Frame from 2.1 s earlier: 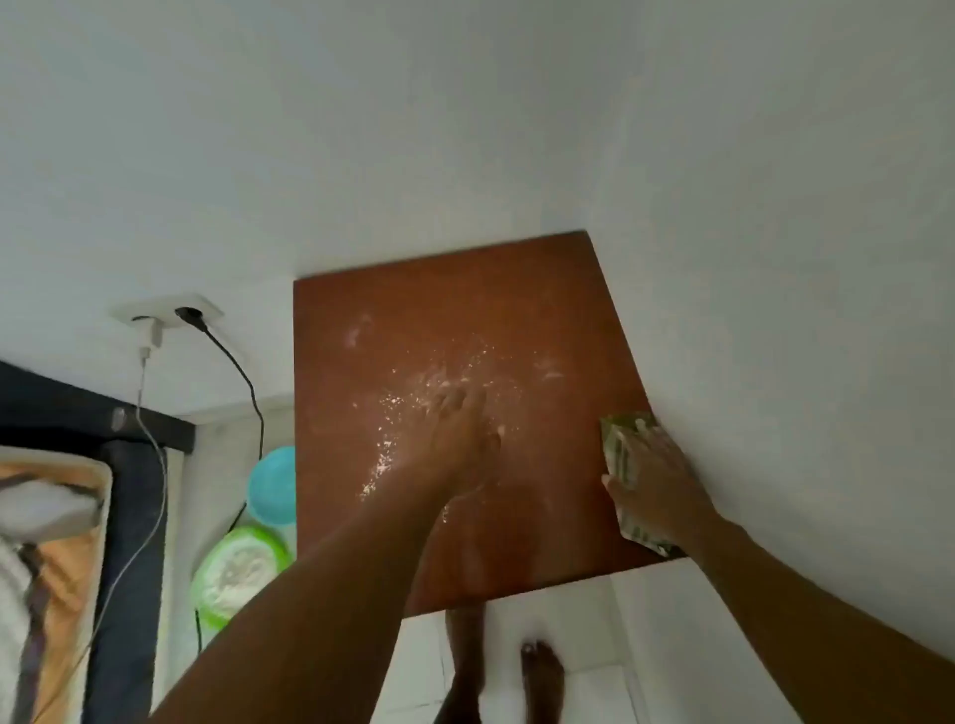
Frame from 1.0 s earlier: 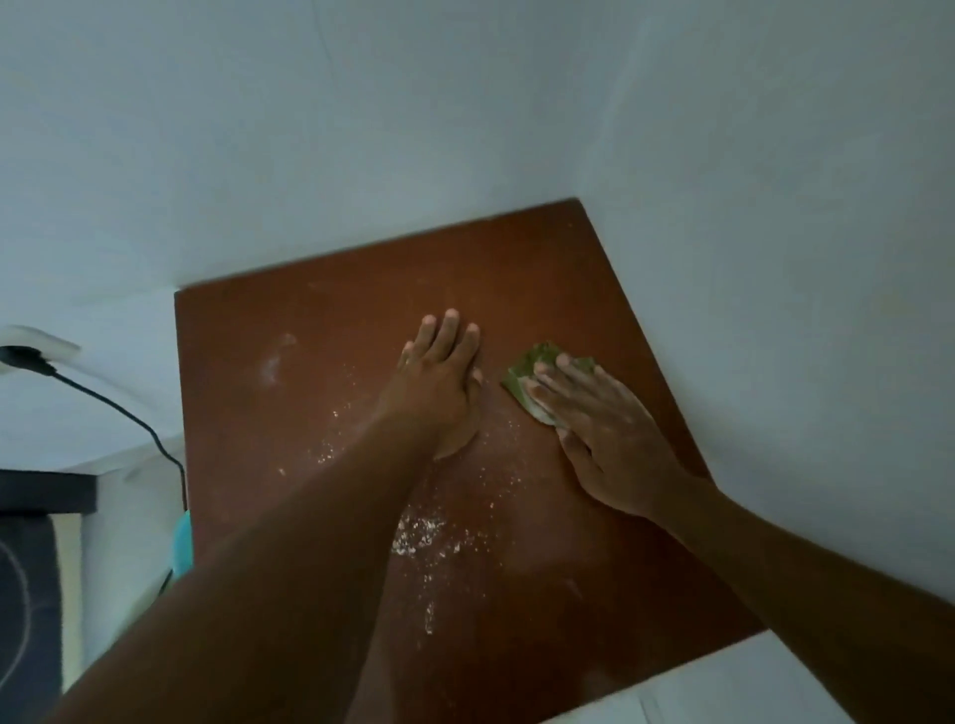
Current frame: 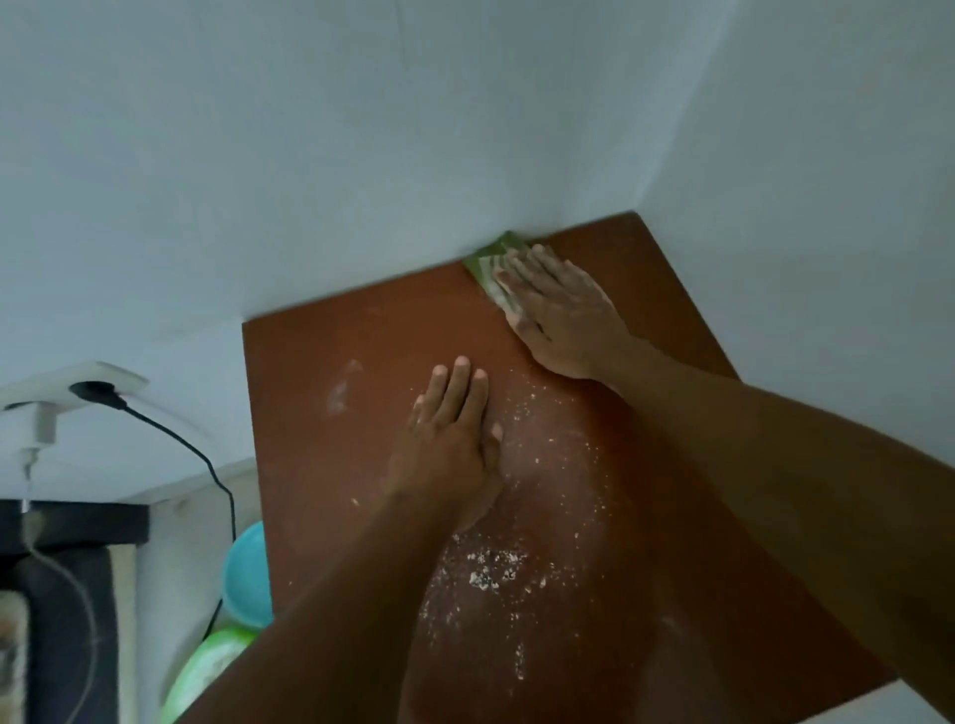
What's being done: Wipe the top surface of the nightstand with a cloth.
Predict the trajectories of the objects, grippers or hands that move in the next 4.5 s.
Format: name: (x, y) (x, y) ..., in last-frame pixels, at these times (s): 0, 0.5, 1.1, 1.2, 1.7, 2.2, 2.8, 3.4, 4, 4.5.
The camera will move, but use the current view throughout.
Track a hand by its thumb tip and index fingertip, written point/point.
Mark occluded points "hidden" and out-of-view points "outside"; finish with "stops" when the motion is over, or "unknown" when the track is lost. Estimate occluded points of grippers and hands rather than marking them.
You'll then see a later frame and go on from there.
green and white cloth: (504, 270) (628, 607) (487, 272) (469, 278) (524, 458) outside (428, 350) outside (398, 311) (377, 407)
left hand: (494, 420)/(476, 364) (492, 414)/(477, 366) (435, 452)/(421, 397) (434, 448)/(424, 393) (426, 445)/(425, 394) (430, 443)/(424, 392) (394, 584)/(373, 499) (391, 567)/(373, 496) (322, 600)/(312, 513) (330, 595)/(313, 511)
right hand: (515, 309)/(502, 270) (686, 653)/(639, 605) (530, 299)/(494, 281) (484, 282)/(462, 264) (532, 471)/(507, 420) outside (437, 368)/(424, 324) outside (427, 330)/(393, 301) (394, 429)/(374, 385)

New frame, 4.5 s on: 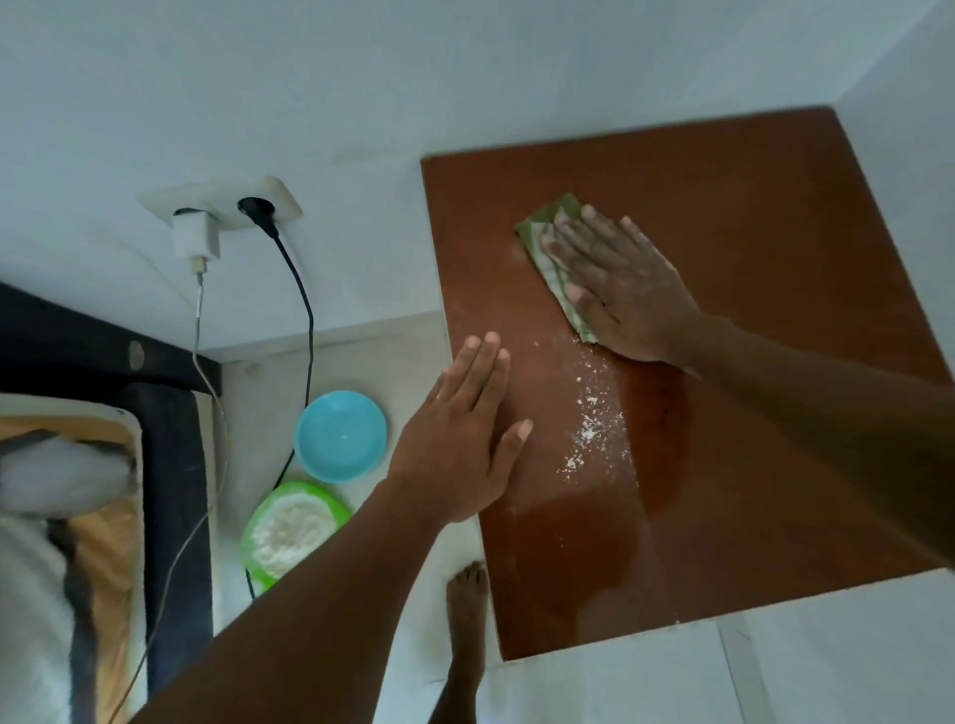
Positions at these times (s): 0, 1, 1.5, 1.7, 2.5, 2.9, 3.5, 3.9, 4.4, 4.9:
green and white cloth: (561, 263) (581, 256) (493, 252) (526, 376) (538, 274) (449, 218) (500, 431) (546, 634) (558, 493) (564, 479)
left hand: (524, 417)/(502, 347) (478, 436)/(468, 364) (470, 426)/(467, 361) (461, 423)/(465, 361) (451, 470)/(455, 405) (454, 496)/(458, 422) (456, 524)/(461, 425) (478, 580)/(479, 474) (509, 614)/(498, 517) (509, 615)/(498, 520)
right hand: (579, 284)/(557, 241) (613, 255)/(579, 233) (503, 265)/(488, 221) (538, 392)/(515, 339) (559, 295)/(522, 238) (453, 240)/(453, 197) (513, 460)/(494, 411) (611, 697)/(544, 673) (581, 538)/(551, 485) (609, 520)/(570, 468)

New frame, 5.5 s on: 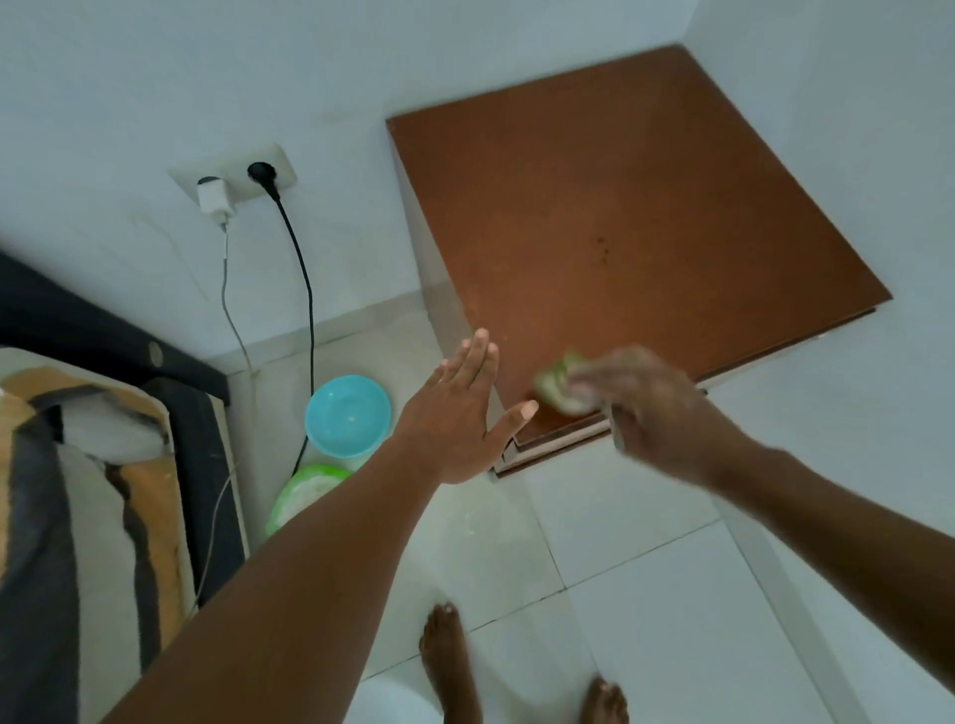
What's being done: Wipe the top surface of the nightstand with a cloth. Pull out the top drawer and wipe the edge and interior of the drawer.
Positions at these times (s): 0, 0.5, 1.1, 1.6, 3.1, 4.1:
green and white cloth: (567, 387) (641, 361) (665, 356) (646, 365) (637, 413) (649, 373)
left hand: (529, 404)/(492, 341) (572, 462)/(543, 391) (609, 474)/(553, 381) (611, 473)/(550, 376) (602, 471)/(559, 385) (583, 474)/(553, 421)
right hand: (619, 401)/(572, 380) (675, 385)/(644, 362) (698, 386)/(670, 354) (677, 397)/(644, 368) (648, 426)/(627, 403) (667, 375)/(646, 348)

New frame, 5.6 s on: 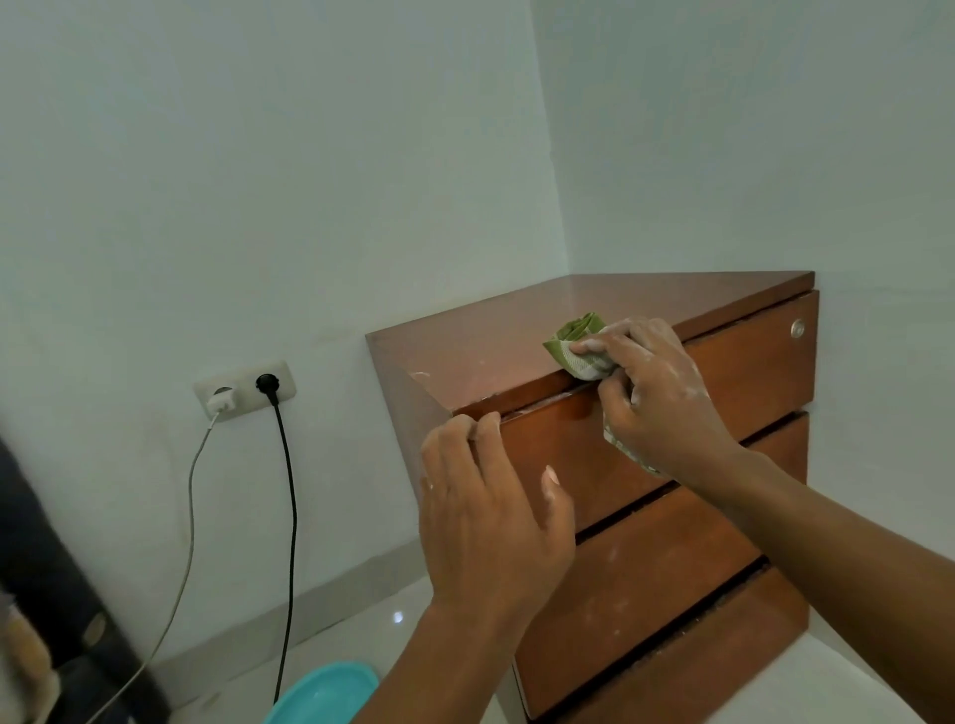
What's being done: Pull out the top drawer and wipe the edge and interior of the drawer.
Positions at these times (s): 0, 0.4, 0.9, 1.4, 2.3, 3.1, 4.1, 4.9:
green and white cloth: (586, 355) (593, 352) (618, 344) (611, 340) (570, 361) (570, 361) (580, 358) (561, 340)
wooden drawer with a round lock: (657, 418) (657, 418) (657, 418) (657, 418) (657, 418) (653, 418) (681, 433) (721, 458)
left hand: (557, 472)/(498, 416) (584, 484)/(518, 396) (615, 484)/(526, 395) (604, 498)/(530, 414) (499, 389)/(451, 413) (496, 386)/(462, 442) (569, 442)/(458, 387) (557, 406)/(466, 362)
right hand: (616, 371)/(581, 347) (624, 365)/(590, 343) (647, 357)/(609, 335) (644, 352)/(607, 330) (590, 360)/(555, 347) (590, 359)/(556, 348) (599, 360)/(564, 345) (567, 325)/(529, 322)

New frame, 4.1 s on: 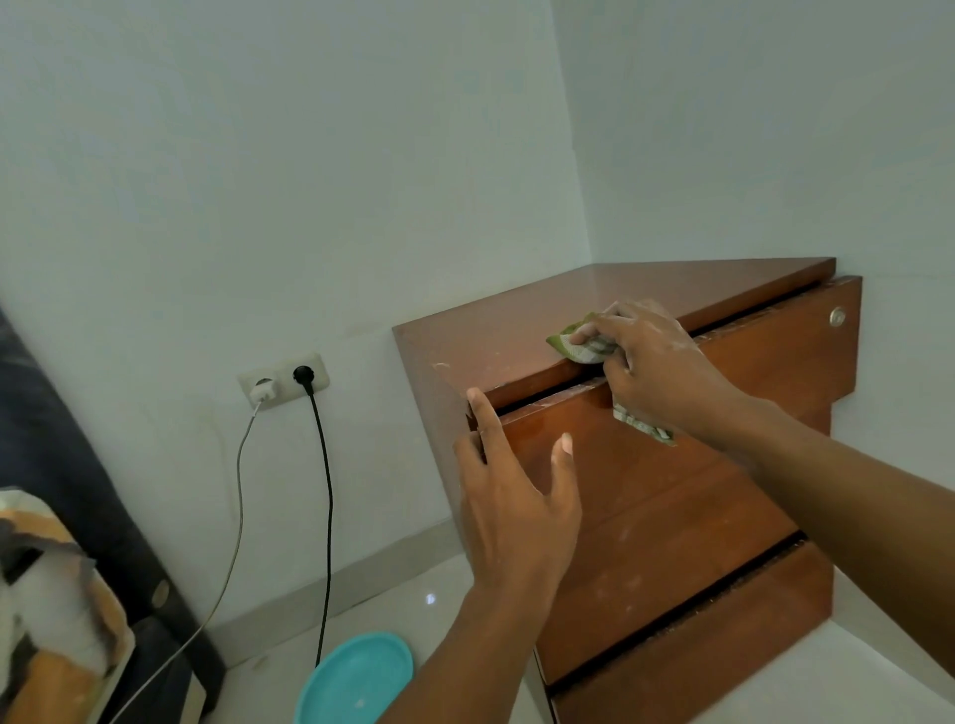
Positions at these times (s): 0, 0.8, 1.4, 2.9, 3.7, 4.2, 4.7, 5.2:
green and white cloth: (591, 349) (571, 333) (492, 379) (672, 373) (676, 366) (637, 387) (672, 380) (691, 368)
wooden drawer with a round lock: (689, 421) (724, 446) (715, 444) stops
left hand: (576, 428)/(471, 378) (562, 395)/(480, 354) (507, 418)/(430, 379) (569, 388)/(542, 330) (567, 392)/(535, 337) (572, 393)/(539, 338) (619, 377)/(595, 325) (665, 367)/(644, 321)
right hand: (609, 351)/(575, 337) (577, 319)/(540, 316) (503, 360)/(461, 376) (698, 385)/(658, 369) (674, 338)/(623, 363) (637, 378)/(600, 385) (700, 397)/(673, 361) (720, 389)/(689, 359)

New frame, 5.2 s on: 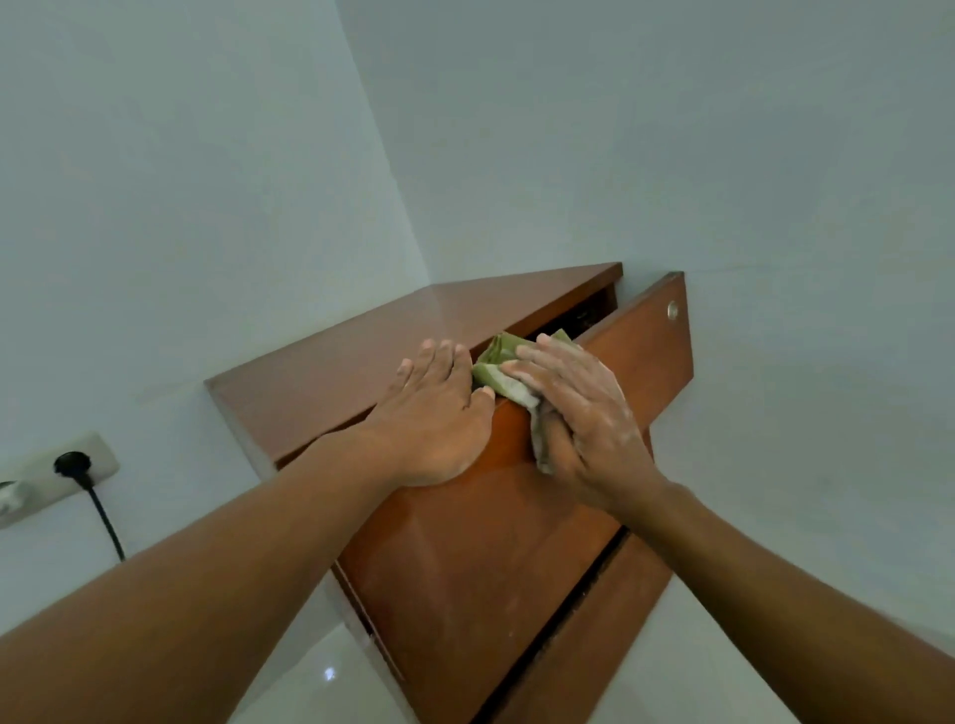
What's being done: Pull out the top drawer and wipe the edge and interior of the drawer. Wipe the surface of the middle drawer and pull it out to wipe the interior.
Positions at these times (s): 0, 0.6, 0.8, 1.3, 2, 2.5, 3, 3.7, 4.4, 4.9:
green and white cloth: (516, 379) (656, 311) (531, 426) (672, 350) (573, 436) (430, 525) (520, 414) (504, 443) (382, 414) (523, 399)
wooden drawer with a round lock: (537, 455) (537, 455) (537, 455) (537, 455) (535, 443) (514, 432) (481, 430) stops
left hand: (492, 383)/(468, 338) (516, 383)/(493, 334) (507, 381)/(489, 340) (511, 385)/(496, 340) (504, 414)/(522, 343) (476, 408)/(493, 342) (449, 412)/(475, 361) (461, 490)/(474, 446) (334, 590)/(370, 518) (397, 550)/(421, 476)
right hand: (544, 395)/(514, 370) (680, 333)/(676, 288) (520, 447)/(537, 388) (676, 362)/(688, 348) (568, 450)/(585, 409) (444, 548)/(445, 499) (512, 425)/(538, 383) (500, 456)/(512, 412) (391, 434)/(381, 380) (536, 396)/(546, 358)

